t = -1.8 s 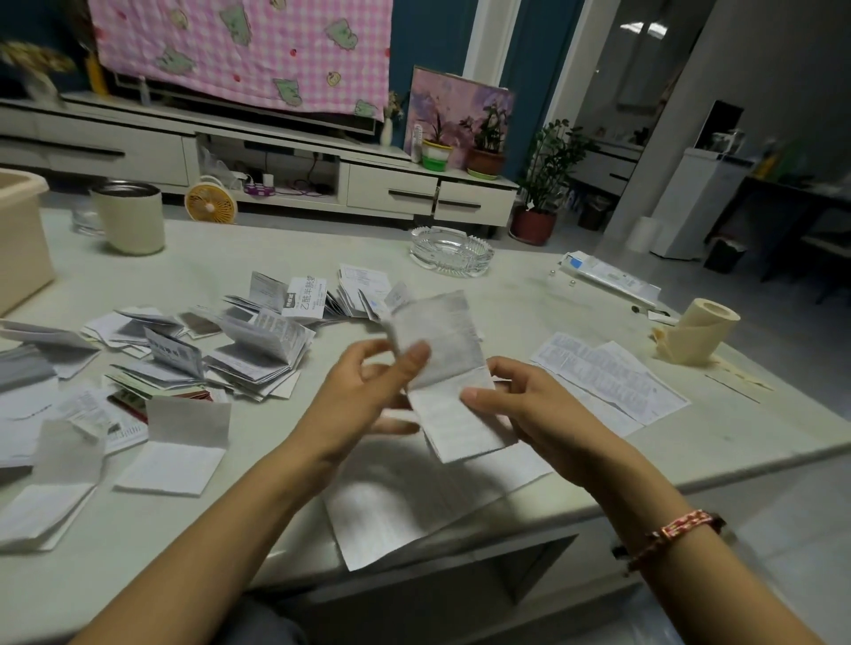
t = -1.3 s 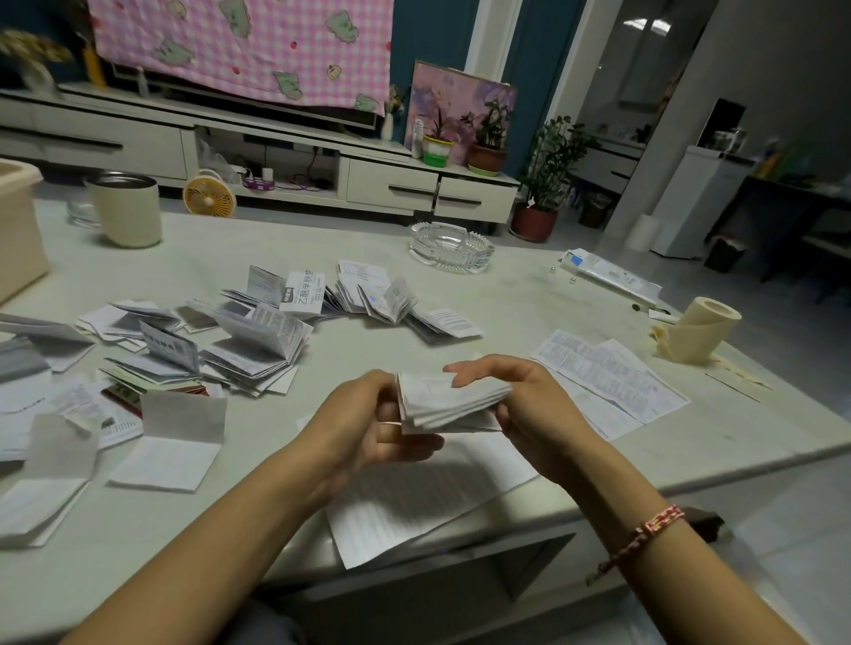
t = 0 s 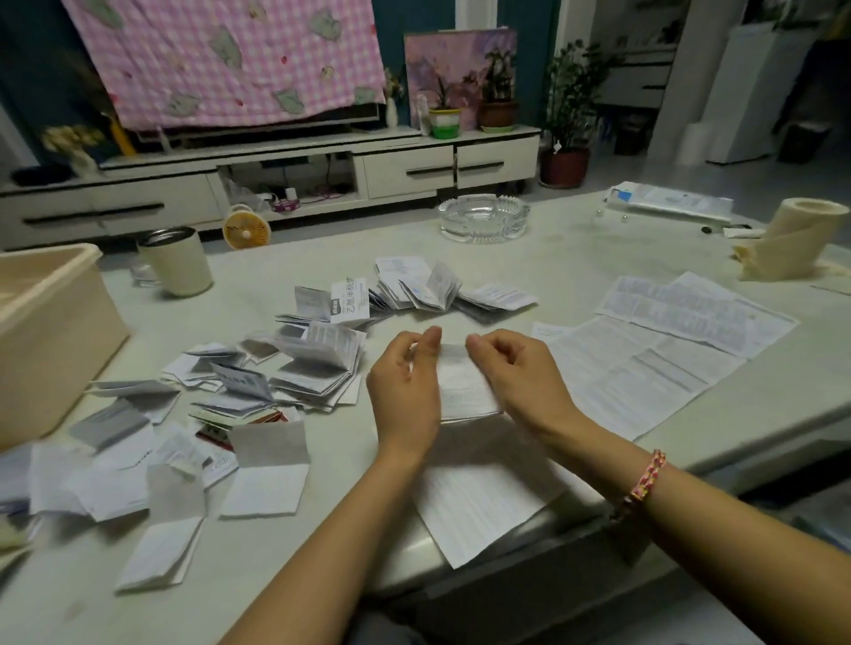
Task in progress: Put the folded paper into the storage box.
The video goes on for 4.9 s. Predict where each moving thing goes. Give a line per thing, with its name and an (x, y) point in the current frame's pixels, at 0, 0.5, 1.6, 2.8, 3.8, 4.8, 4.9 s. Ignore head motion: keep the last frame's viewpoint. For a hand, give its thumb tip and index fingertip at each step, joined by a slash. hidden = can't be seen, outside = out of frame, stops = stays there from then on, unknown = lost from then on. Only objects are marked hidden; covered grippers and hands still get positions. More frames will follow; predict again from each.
white folded paper leaflet: (461, 383) (455, 328) (509, 291) stops
printed leaflet with blue mark: (685, 314) (685, 314) (683, 309) (531, 397) (525, 387) (487, 383) (484, 379)
left hand: (430, 324)/(440, 353) (412, 332)/(432, 344) (490, 351)/(497, 337) (502, 356)/(494, 369) (463, 351)/(482, 354) (460, 348)/(487, 371) (458, 351)/(485, 365)
right hand: (465, 329)/(469, 366) (483, 324)/(496, 335) (634, 338)/(670, 299) (570, 343)/(580, 279) (550, 369)/(534, 374) (513, 401)/(477, 377) (507, 377)/(475, 349)

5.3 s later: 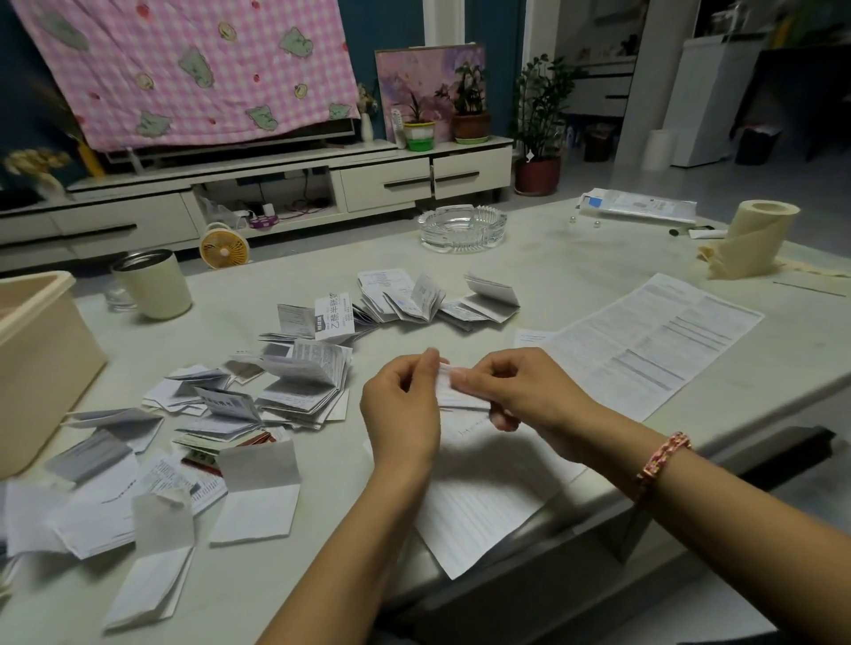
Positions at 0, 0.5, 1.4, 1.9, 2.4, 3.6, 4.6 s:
printed leaflet with blue mark: (459, 391) (452, 357) (443, 339) stops
long printed instruction sheet: (585, 379) (585, 379) (585, 379) (579, 406) (533, 372) (572, 393) (587, 386)
left hand: (429, 347)/(449, 361) (394, 384)/(389, 362) (377, 386)/(384, 365) (380, 388)/(395, 370) (328, 345)/(334, 340) (532, 418)/(470, 408) (506, 408)/(453, 387)
right hand: (447, 378)/(465, 393) (466, 351)/(480, 360) (443, 499)/(420, 398) (461, 527)/(436, 449) (525, 336)/(491, 339) (582, 388)/(603, 353) (497, 404)/(487, 368)

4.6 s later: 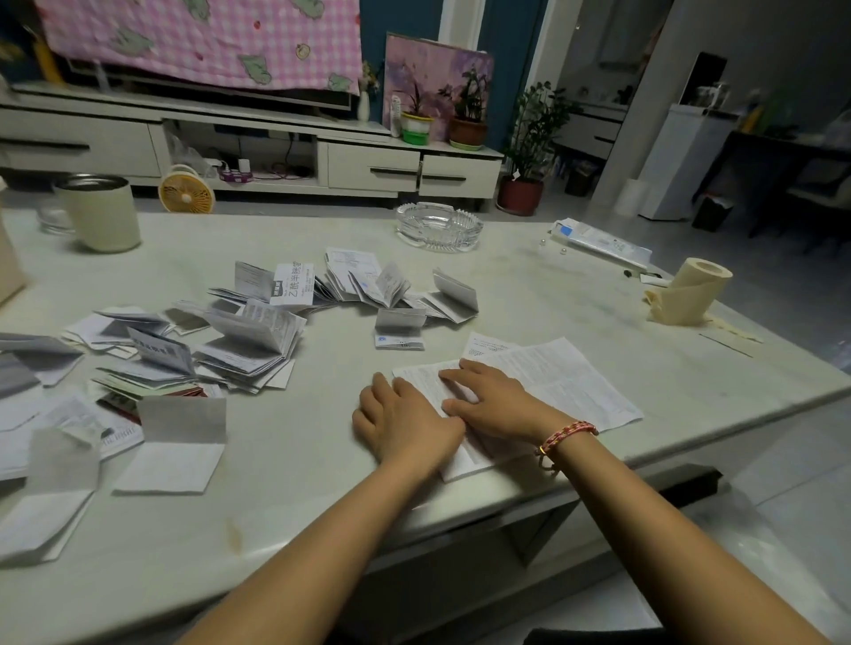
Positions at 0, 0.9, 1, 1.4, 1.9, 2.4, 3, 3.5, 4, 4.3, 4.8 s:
long printed instruction sheet: (525, 392) (531, 394) (533, 392) (472, 385) (484, 378) (464, 356) (472, 403) (478, 442) (466, 351) (459, 345) (470, 401)
left hand: (448, 403)/(401, 375) (442, 400)/(389, 360) (440, 397)/(395, 364) (409, 326)/(416, 313) (422, 310)/(406, 316) (415, 346)/(422, 332) (402, 338)/(409, 345) (447, 339)/(453, 352) (429, 343)/(433, 349) (422, 345)/(424, 340) (451, 355)/(456, 373)
right hand: (440, 398)/(437, 363) (441, 406)/(445, 361) (443, 407)/(446, 360) (481, 343)/(483, 296) (517, 328)/(509, 327) (502, 350)/(489, 322) (521, 347)/(499, 349) (474, 382)/(489, 386) (499, 325)/(498, 325) (491, 346)/(481, 333) (508, 370)/(513, 374)

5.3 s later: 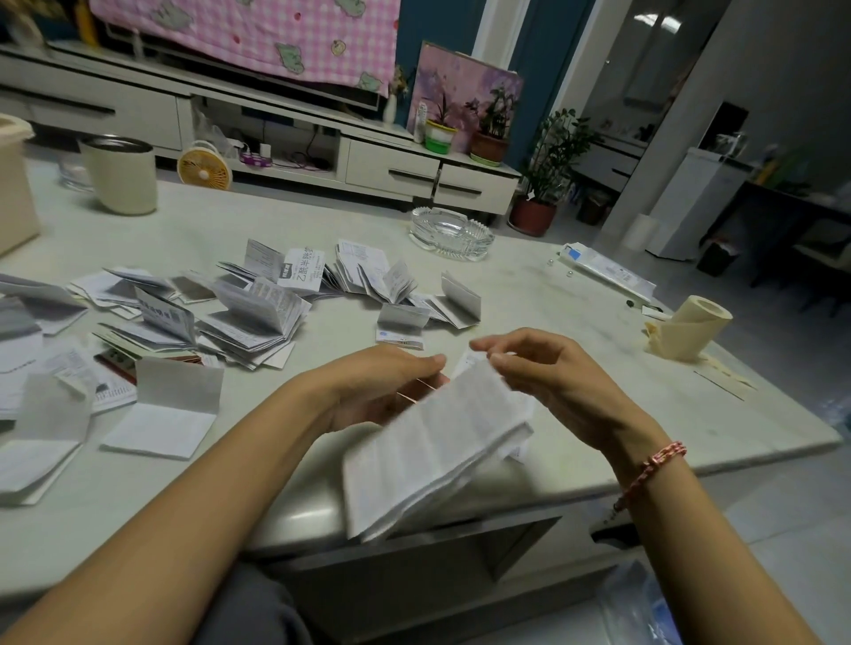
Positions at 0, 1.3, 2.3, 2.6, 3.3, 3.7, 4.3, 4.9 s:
long printed instruction sheet: (436, 450) outside outside (592, 597) (450, 394) (450, 426) (452, 466) (479, 469)
left hand: (450, 359)/(456, 394) outside (511, 627)/(512, 624) (521, 510)/(550, 512) (414, 403)/(433, 392) (382, 372)/(420, 373) (434, 383)/(439, 396) (441, 366)/(451, 371)
right hand: (486, 366)/(483, 354) outside (574, 602)/(583, 621) (651, 506)/(605, 498) (482, 392)/(475, 380) (481, 429)/(470, 416) (463, 438)/(467, 443) (480, 433)/(507, 455)

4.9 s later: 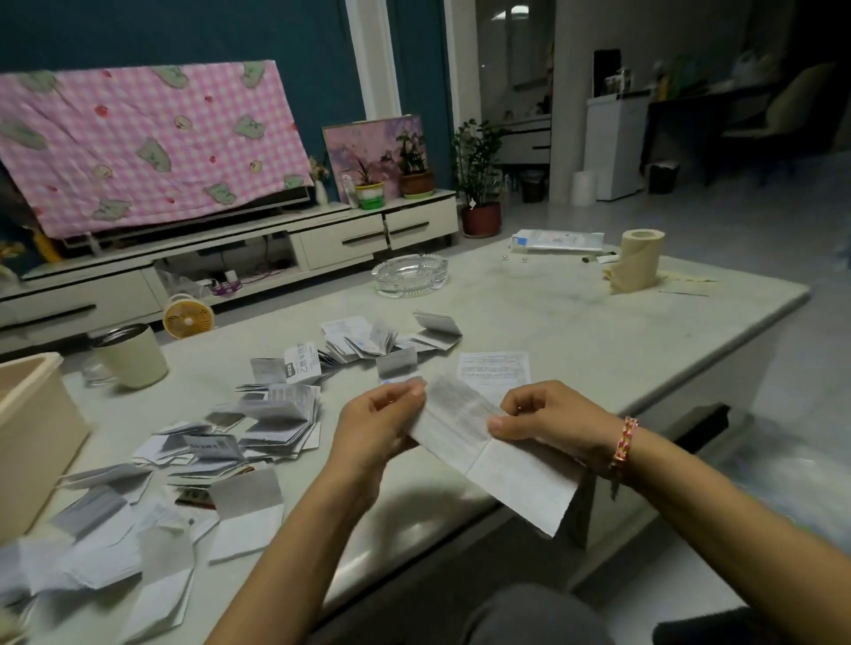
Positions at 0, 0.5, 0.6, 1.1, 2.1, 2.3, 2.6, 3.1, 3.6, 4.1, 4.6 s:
long printed instruction sheet: (489, 452) (428, 522) (426, 510) (416, 406) (387, 395) (395, 400) (391, 397) (371, 394) (388, 405) (369, 404) (369, 404)
left hand: (428, 389)/(436, 389) (416, 411)/(418, 429) (406, 403)/(408, 418) (366, 317)/(366, 310) (381, 384)/(380, 381) (394, 386)/(407, 396) (383, 365)/(391, 398) (361, 379)/(371, 386) (373, 403)/(383, 391) (421, 392)/(433, 383) (452, 413)/(454, 395)
right hand: (481, 425)/(505, 432) (437, 446)/(450, 456) (445, 435)/(455, 435) (448, 372)/(434, 365) (396, 377)/(405, 384) (405, 375)/(418, 383) (404, 367)/(415, 391) (394, 393)/(391, 410) (398, 393)/(412, 377) (468, 403)/(472, 388) (481, 415)/(473, 390)

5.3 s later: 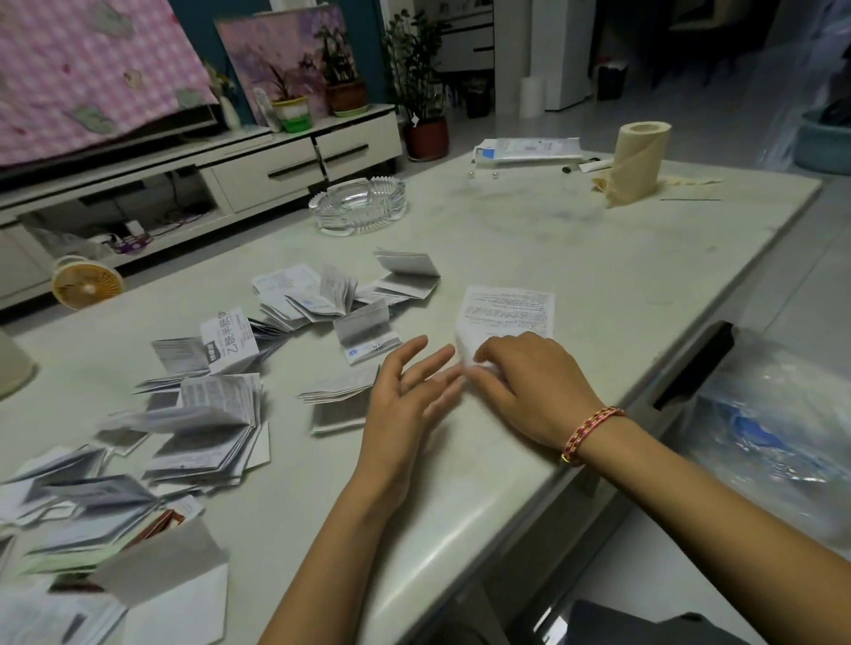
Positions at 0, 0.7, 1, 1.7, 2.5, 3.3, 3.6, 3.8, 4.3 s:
white folded paper leaflet: (407, 275) (407, 275) (407, 275) (407, 275) (407, 275) (407, 275) (397, 272) (398, 272) (395, 218)
long printed instruction sheet: (339, 399) (339, 399) (339, 399) (339, 399) (343, 399) (320, 311) (327, 296) (319, 289) (283, 277)
small printed white leaflet: (505, 323) (464, 380) (471, 385) (467, 387) (270, 359) (327, 351) (309, 328) (299, 318) (269, 312)
left hand: (444, 378)/(435, 337) (447, 378)/(462, 358) (429, 350)/(463, 362) (451, 369)/(471, 369) (265, 334)/(266, 319) (336, 340)/(329, 321) (322, 316)/(318, 298) (306, 308)/(309, 290) (278, 297)/(290, 279)
right hand: (457, 362)/(473, 348) (479, 357)/(477, 344) (509, 371)/(502, 374) (485, 358)/(489, 359) (344, 385)/(373, 351) (328, 326)/(342, 330) (416, 270)/(395, 270) (421, 252)/(410, 247) (440, 196)/(420, 179)

